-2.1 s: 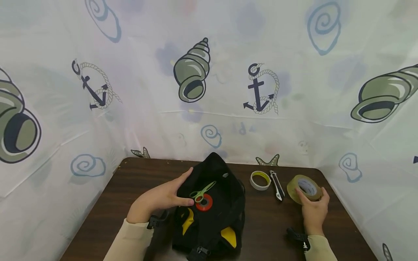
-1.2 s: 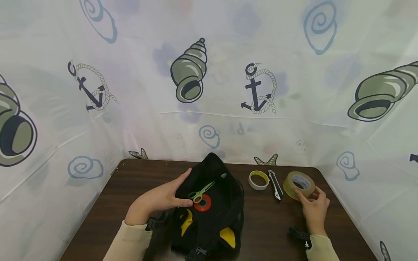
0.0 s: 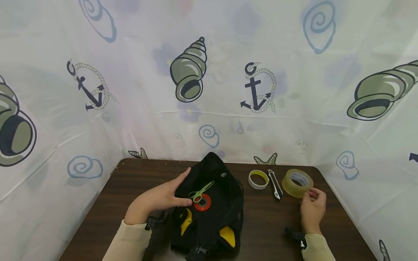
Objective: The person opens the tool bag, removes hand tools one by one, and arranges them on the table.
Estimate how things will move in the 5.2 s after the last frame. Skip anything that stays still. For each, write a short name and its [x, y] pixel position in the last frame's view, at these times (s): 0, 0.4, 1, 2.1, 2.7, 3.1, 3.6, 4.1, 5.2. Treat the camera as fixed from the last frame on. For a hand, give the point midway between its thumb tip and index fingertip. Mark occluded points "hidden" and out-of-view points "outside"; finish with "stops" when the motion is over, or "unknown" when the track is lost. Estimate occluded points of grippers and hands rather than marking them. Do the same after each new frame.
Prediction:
light green scissors: [201, 191] [201, 191] [201, 191] [201, 191] [199, 193] [199, 194] [198, 204] [200, 202] [204, 192]
right hand: [303, 191] [291, 183] [240, 179] [191, 178] [195, 189] [195, 192] [193, 199] [194, 205] [206, 192]

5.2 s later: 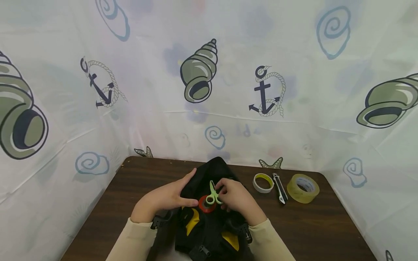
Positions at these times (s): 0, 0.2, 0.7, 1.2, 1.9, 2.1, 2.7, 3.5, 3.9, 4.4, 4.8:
light green scissors: [214, 194] [216, 191] [226, 188] [262, 195] [270, 214] [275, 214] stops
right hand: [212, 193] [214, 192] [225, 192] [257, 199] [264, 218] [265, 218] [265, 216] [250, 202] [225, 196] [209, 184] [202, 180]

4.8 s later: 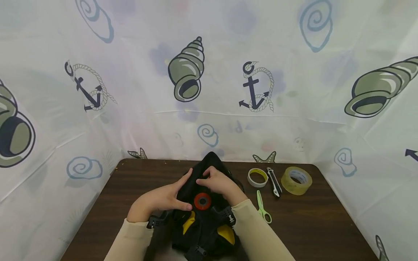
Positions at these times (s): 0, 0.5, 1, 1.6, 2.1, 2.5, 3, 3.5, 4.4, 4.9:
orange tape roll: [202, 202] [202, 201] [202, 201] [203, 198] [205, 191] [213, 187] [260, 183] [288, 207] [287, 212] [286, 213]
right hand: [195, 179] [195, 194] [196, 199] [198, 196] [200, 188] [212, 182] [260, 180] [287, 204] [287, 211] [286, 212]

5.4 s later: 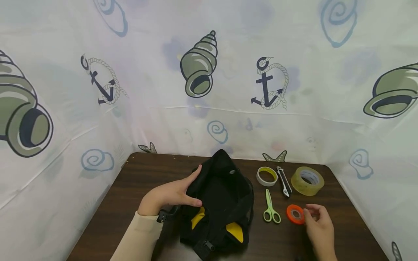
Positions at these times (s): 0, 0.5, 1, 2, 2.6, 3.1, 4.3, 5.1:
right hand: [298, 206] [252, 194] [221, 170] [195, 184] [198, 182] [197, 184] [206, 189] [206, 187]

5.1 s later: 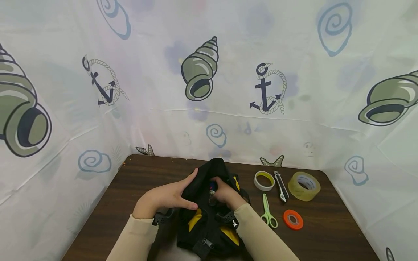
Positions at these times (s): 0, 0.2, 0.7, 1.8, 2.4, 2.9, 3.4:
blue and white glue stick: [212, 191] [213, 191] [215, 187] [276, 200] [308, 209] [311, 214] hidden
right hand: [204, 189] [205, 191] [206, 183] [271, 193] [305, 205] [307, 210] unknown

